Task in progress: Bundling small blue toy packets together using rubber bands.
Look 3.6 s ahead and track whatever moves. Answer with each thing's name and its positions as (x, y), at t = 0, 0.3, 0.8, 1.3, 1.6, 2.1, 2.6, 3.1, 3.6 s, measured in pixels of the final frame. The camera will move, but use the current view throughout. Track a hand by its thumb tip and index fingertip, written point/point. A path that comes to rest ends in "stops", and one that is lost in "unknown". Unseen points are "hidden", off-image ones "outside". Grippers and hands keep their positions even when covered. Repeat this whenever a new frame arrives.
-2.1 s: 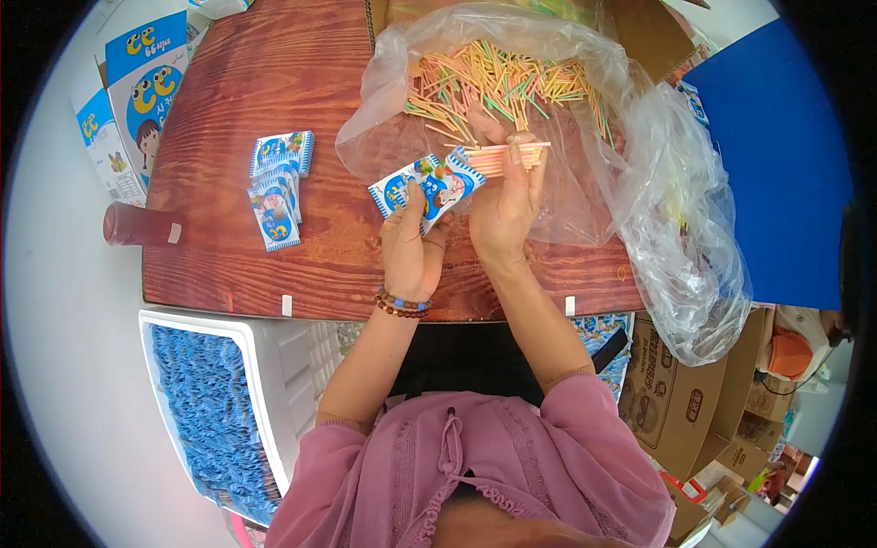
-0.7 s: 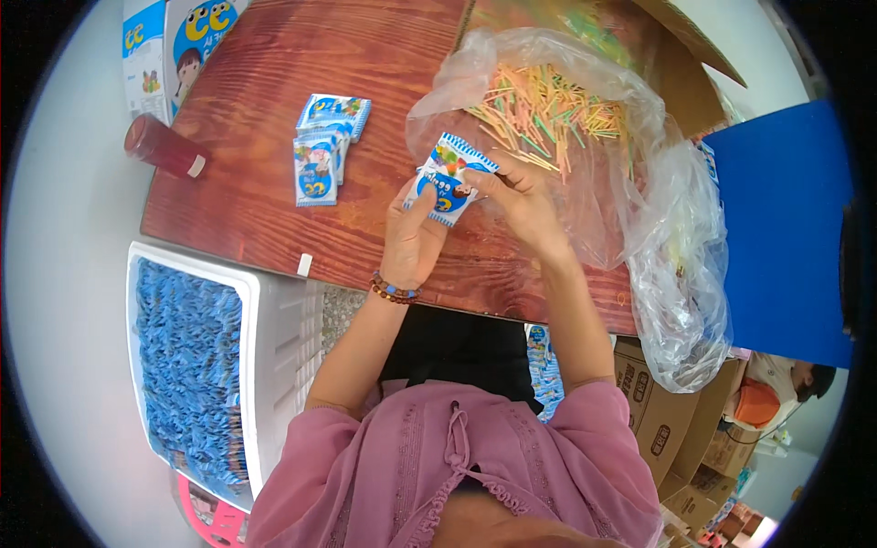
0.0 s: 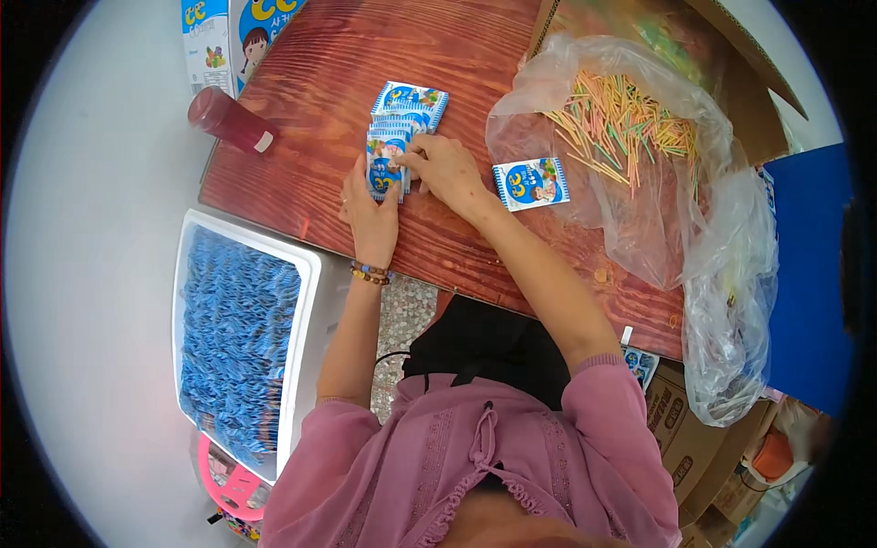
small blue and white packet: (530, 184) (518, 184) (532, 185) (529, 180) (529, 174) (526, 180) (532, 201) (528, 207) (522, 205)
left hand: (394, 186)/(359, 159) (416, 192)/(390, 166) (504, 182)/(483, 165) (501, 174)/(484, 166) (497, 167)/(483, 169) (494, 170)/(498, 171) (505, 191)/(509, 183) (504, 197)/(508, 190) (482, 191)/(495, 190)
right hand: (403, 159)/(414, 169) (520, 175)/(526, 156) (540, 185)/(545, 157) (541, 169)/(544, 154) (551, 159)/(550, 155) (542, 180)/(535, 176) (548, 194)/(537, 187) (545, 202)/(536, 194) (569, 200)/(561, 196)

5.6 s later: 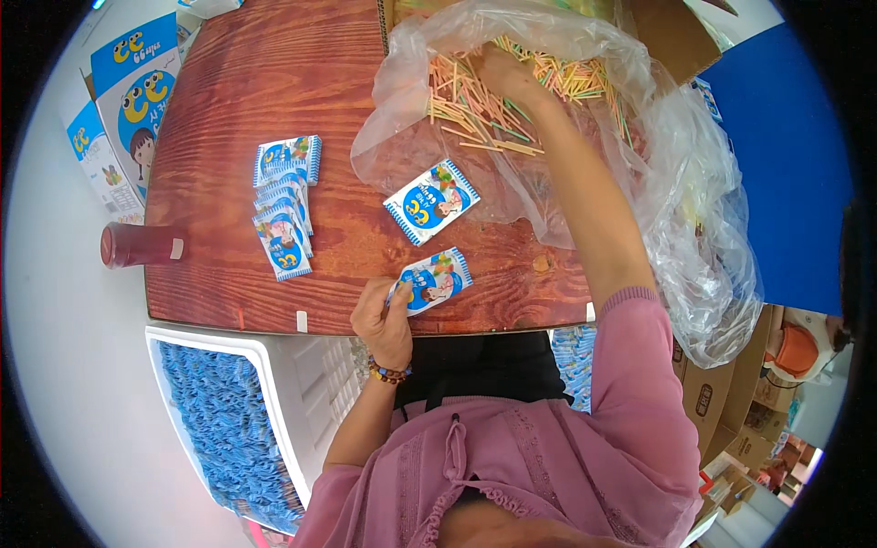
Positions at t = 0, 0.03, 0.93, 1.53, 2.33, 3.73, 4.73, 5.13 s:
small blue and white packet: (432, 281) (432, 281) (423, 277) (427, 275) (417, 273) (463, 208) (436, 212) (435, 216)
bunch of colored candy sticks: hidden hidden hidden (517, 122) (523, 131) (523, 172) hidden hidden
left hand: (402, 285)/(404, 286) (402, 285)/(404, 285) (393, 278)/(398, 287) (394, 276)/(399, 282) (390, 276)/(392, 278) (422, 203)/(436, 196) (399, 215)/(419, 204) (396, 217)/(418, 203)
right hand: (471, 60)/(480, 59) (476, 60)/(484, 60) (519, 110)/(516, 96) (508, 119)/(506, 110) (519, 128)/(512, 123) (524, 167)/(510, 155) (545, 118)/(551, 120) (492, 173)/(485, 158)

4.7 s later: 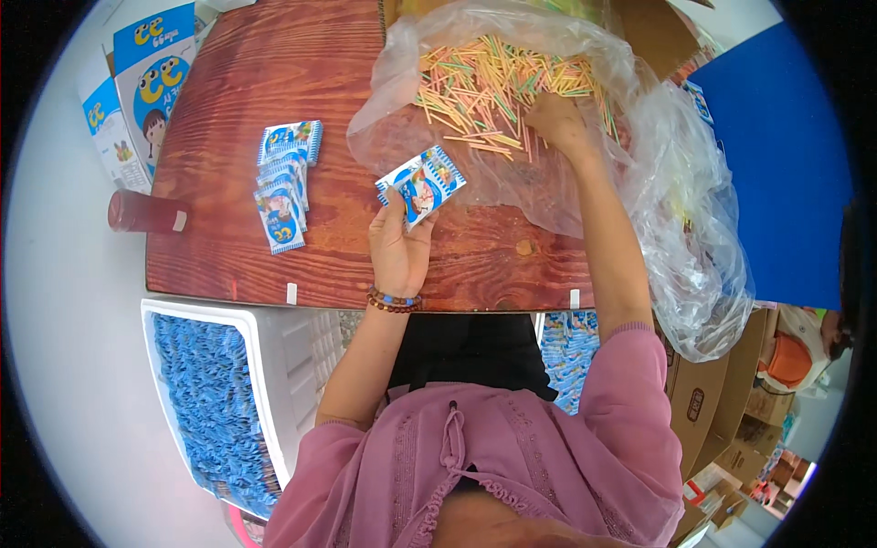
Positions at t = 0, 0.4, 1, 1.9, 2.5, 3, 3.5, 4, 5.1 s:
small blue and white packet: (423, 190) (422, 193) (411, 188) (282, 220) stops
small blue and white packet: (400, 175) (400, 175) (400, 175) (400, 175) (414, 183) (419, 174) (410, 186) (417, 201) (424, 221)
left hand: (389, 193)/(409, 184) (386, 193)/(408, 182) (382, 199)/(396, 179) (294, 235)/(257, 222) (407, 198)/(382, 177) (398, 180)/(382, 180) (388, 181)/(391, 183) (401, 200)/(405, 191) (391, 208)/(407, 205)
right hand: (535, 113)/(541, 116) (473, 149)/(467, 136) (441, 181)/(430, 172) (292, 200)/(301, 193) (441, 179)/(452, 149) (439, 173)/(450, 146) (436, 174)/(432, 162) (445, 193)/(437, 188) (442, 247)/(422, 226)

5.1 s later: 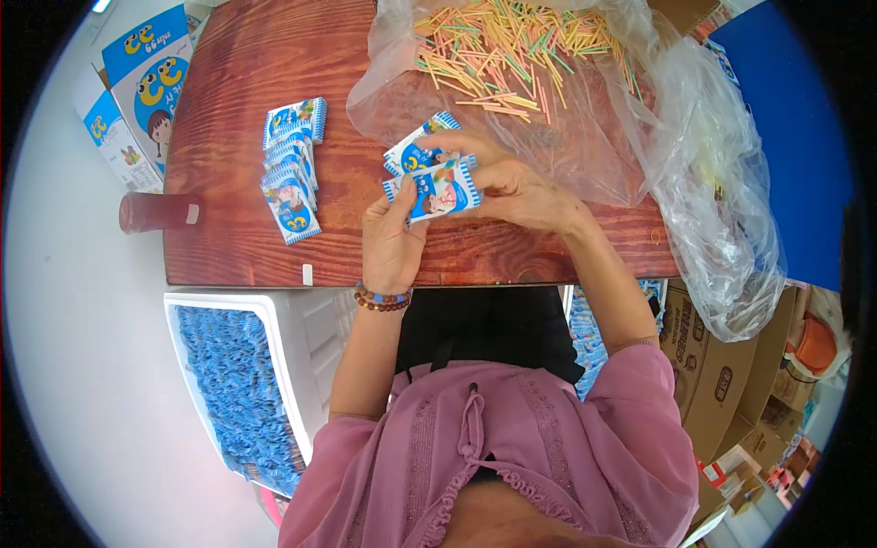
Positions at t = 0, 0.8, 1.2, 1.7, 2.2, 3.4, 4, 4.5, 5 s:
small blue and white packet: (434, 192) (442, 244) (441, 240) (440, 236) (439, 236) (421, 227) (468, 165) (454, 166) (413, 167)
bunch of colored candy sticks: hidden hidden hidden hidden hidden (552, 110) (538, 133) (484, 143) hidden
left hand: (403, 181)/(420, 176) (411, 244)/(418, 245) (413, 242)/(418, 243) (418, 237)/(422, 241) (418, 238)/(422, 243) (396, 228)/(406, 226) (427, 164)/(448, 157) (416, 166)/(436, 153) (400, 172)/(416, 148)
right hand: (457, 219)/(434, 197) (498, 39)/(517, 32) (499, 31)/(509, 29) (522, 35)/(532, 40) (504, 68)/(514, 67) (545, 111)/(542, 110) (554, 120)/(543, 106) (495, 141)/(477, 119) (439, 183)/(420, 134)

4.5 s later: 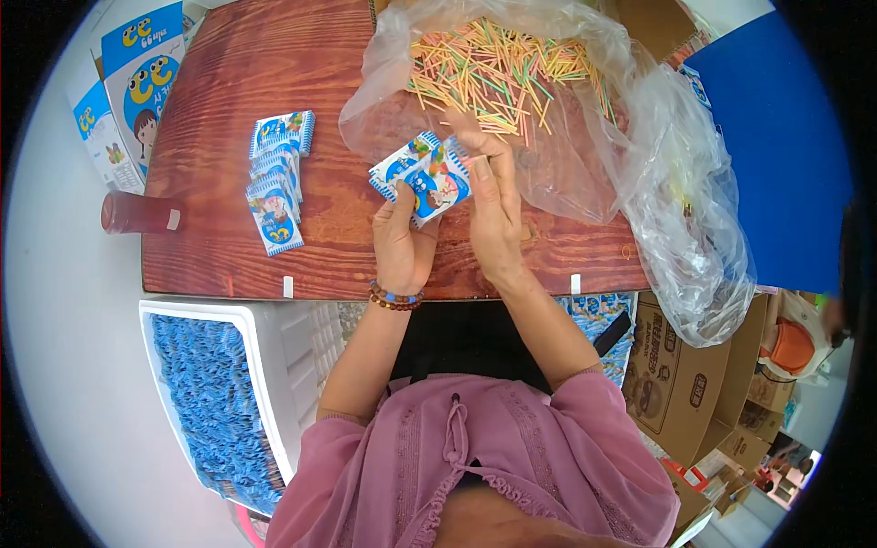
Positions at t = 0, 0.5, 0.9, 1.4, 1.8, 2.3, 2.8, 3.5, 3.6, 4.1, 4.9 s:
small blue and white packet: (437, 184) (398, 183) (332, 204) (282, 225) (279, 234) stops
small blue and white packet: (401, 164) (401, 164) (401, 164) (401, 164) (405, 174) (416, 179) (415, 190) (426, 196) (428, 196) (432, 203) (422, 221)
left hand: (400, 183)/(420, 170) (384, 187)/(400, 165) (320, 215)/(324, 196) (296, 239)/(260, 227) (403, 183)/(371, 167) (380, 174)/(365, 174) (397, 179)/(399, 179) (411, 199)/(414, 187) (413, 200)/(416, 187) (401, 198)/(407, 189) (384, 215)/(398, 217)
right hand: (481, 161)/(464, 139) (424, 200)/(409, 151) (356, 178)/(353, 180) (302, 187)/(303, 181) (452, 154)/(456, 141) (431, 178)/(454, 138) (453, 175)/(448, 168) (454, 193)/(447, 186) (455, 192)/(448, 186) (467, 189)/(468, 192) (493, 152)/(485, 138)

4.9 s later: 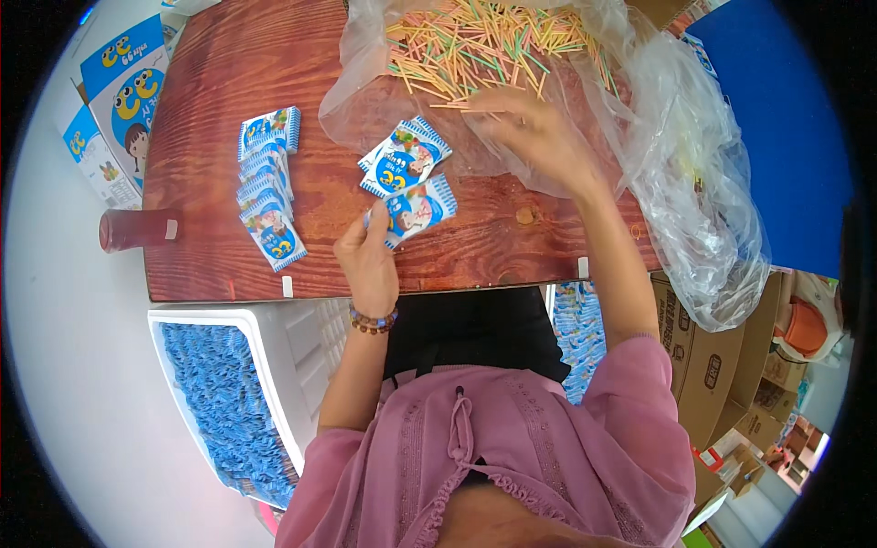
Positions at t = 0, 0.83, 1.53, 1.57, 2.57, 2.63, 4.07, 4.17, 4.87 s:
small blue and white packet: (412, 211) (405, 224) (404, 226) (403, 225) (411, 226) (410, 225) (398, 177) (391, 178) (308, 203)
bunch of colored candy sticks: hidden hidden (468, 92) (468, 88) (489, 88) (493, 87) (468, 139) (460, 133) hidden
left hand: (377, 206)/(391, 206) (387, 228)/(395, 231) (393, 229)/(398, 228) (393, 230)/(398, 228) (391, 229)/(396, 226) (390, 229)/(397, 226) (384, 172)/(395, 158) (381, 171)/(391, 157) (357, 186)/(368, 159)
right hand: (485, 132)/(476, 118) (491, 92)/(499, 76) (484, 96)/(490, 90) (486, 96)/(491, 90) (487, 92)/(485, 88) (488, 91)/(484, 88) (476, 128)/(454, 108) (458, 129)/(437, 109) (392, 178)/(379, 162)

